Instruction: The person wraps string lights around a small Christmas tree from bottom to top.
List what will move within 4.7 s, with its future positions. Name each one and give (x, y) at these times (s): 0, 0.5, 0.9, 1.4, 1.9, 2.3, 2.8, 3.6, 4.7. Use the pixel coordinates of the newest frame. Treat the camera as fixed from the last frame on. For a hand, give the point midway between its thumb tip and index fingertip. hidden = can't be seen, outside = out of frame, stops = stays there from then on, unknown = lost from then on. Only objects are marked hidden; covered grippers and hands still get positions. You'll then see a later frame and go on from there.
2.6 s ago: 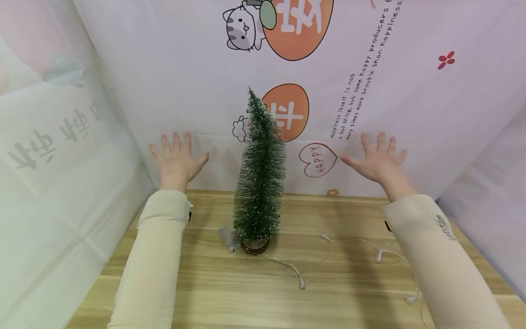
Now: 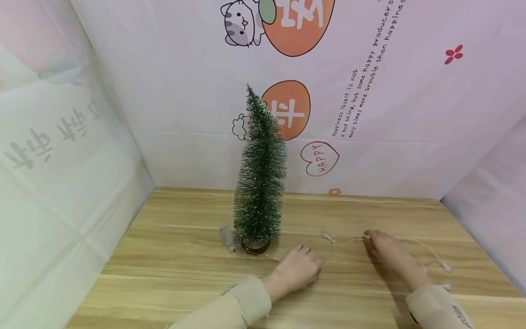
clear string lights: (358, 239) (358, 237) (346, 237) (345, 227) (361, 213) (360, 215) (361, 217) (377, 214) (371, 172)
left hand: (323, 266) (318, 275) (316, 275) (317, 260) (311, 234) (303, 233) (298, 231) (294, 233) (361, 180)
right hand: (372, 242) (379, 230) (378, 214) (378, 203) (408, 193) (413, 193) (416, 204) (463, 186) (391, 154)

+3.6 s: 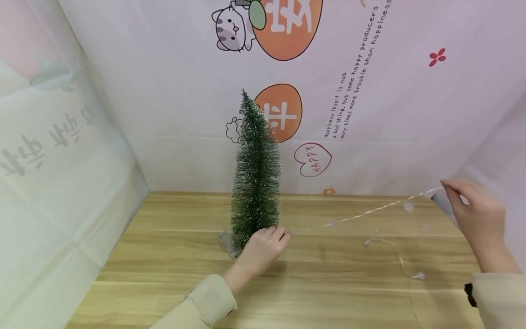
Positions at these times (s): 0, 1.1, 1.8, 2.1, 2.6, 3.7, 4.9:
clear string lights: (370, 212) (362, 171) (367, 168) (379, 163) (379, 149) (361, 103) (348, 82)
left hand: (290, 233) (354, 179) (344, 166) (348, 153) (346, 153) (338, 139) (312, 106)
right hand: (450, 182) (381, 153) (395, 167) (417, 166) (424, 141) (402, 66) (361, 44)

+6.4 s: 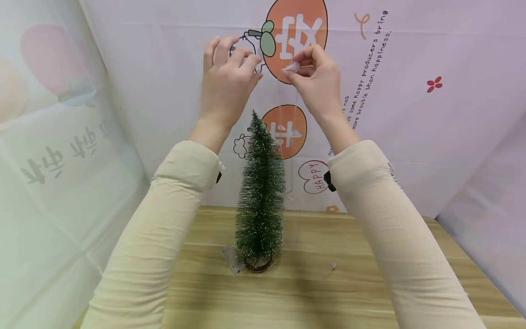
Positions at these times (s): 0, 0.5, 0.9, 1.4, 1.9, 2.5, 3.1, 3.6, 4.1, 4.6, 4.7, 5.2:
clear string lights: (284, 80) (284, 72) (283, 79) (286, 79) (284, 91) (277, 89) (266, 99) (267, 134) (267, 158) (273, 174) (273, 177) (277, 192)
left hand: (263, 66) (281, 72) (279, 70) (260, 73) (254, 87) (247, 89) (238, 98) (231, 118) (227, 143) (229, 168) (229, 171) (235, 185)
right hand: (294, 67) (289, 68) (302, 83) (327, 90) (326, 94) (306, 95) (287, 105) (283, 140) (283, 165) (295, 179) (296, 182) (301, 201)

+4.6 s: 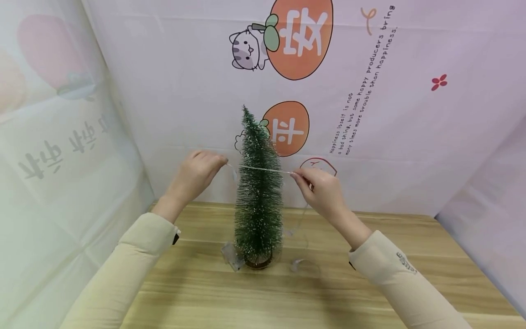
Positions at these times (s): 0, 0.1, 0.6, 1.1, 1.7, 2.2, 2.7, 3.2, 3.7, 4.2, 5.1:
clear string lights: (275, 171) (275, 174) (280, 189) (281, 202) (280, 219) (279, 227) (286, 217) (297, 215) (311, 217) (317, 213) (325, 208)
left hand: (230, 165) (231, 168) (237, 182) (240, 193) (246, 202) (247, 206) (251, 203) (285, 211) (304, 212) (297, 210) (296, 208)
right hand: (298, 176) (299, 180) (303, 199) (303, 215) (302, 236) (300, 243) (313, 221) (318, 216) (330, 213) (350, 209) (382, 195)

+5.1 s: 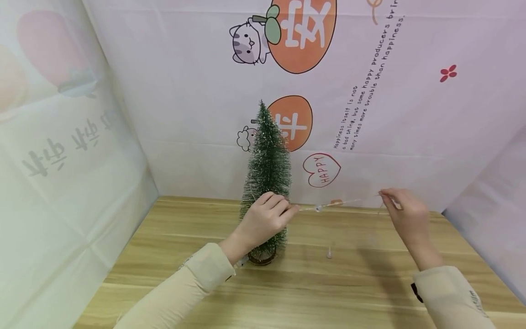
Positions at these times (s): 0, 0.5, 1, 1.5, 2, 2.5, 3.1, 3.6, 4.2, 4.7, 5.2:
clear string lights: (329, 206) (334, 204) (340, 205) (350, 195) (357, 181) (358, 169) (354, 158) (353, 153) (355, 150) (354, 148) (350, 130)
left hand: (300, 206) (294, 208) (294, 208) (293, 203) (296, 205) (296, 205) (296, 206) (305, 197) (334, 154) (356, 128) (361, 109)
right hand: (388, 192) (408, 191) (443, 188) (452, 170) (441, 131) (412, 99) (396, 94) (393, 92) (392, 93) (385, 92) (378, 89)

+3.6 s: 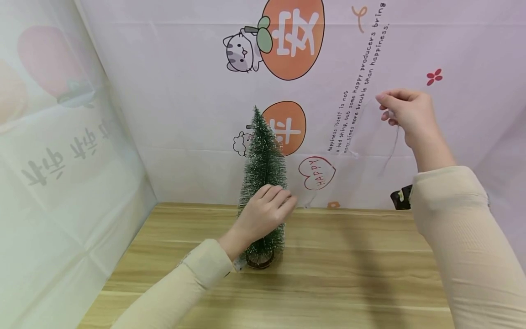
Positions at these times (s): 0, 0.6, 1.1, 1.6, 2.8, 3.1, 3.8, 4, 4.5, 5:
clear string lights: (344, 155) (345, 152) (344, 151) (340, 133) (312, 119) (303, 120) (282, 131) (277, 131) (273, 130) (271, 130)
left hand: (298, 199) (325, 156) (345, 131) (350, 113) (325, 83) (313, 84) (292, 84) (279, 82) (269, 78) (259, 76)
right hand: (380, 96) (378, 97) (371, 97) (365, 93) (343, 96) (337, 98) (318, 105) (315, 106) (309, 106) (308, 104)

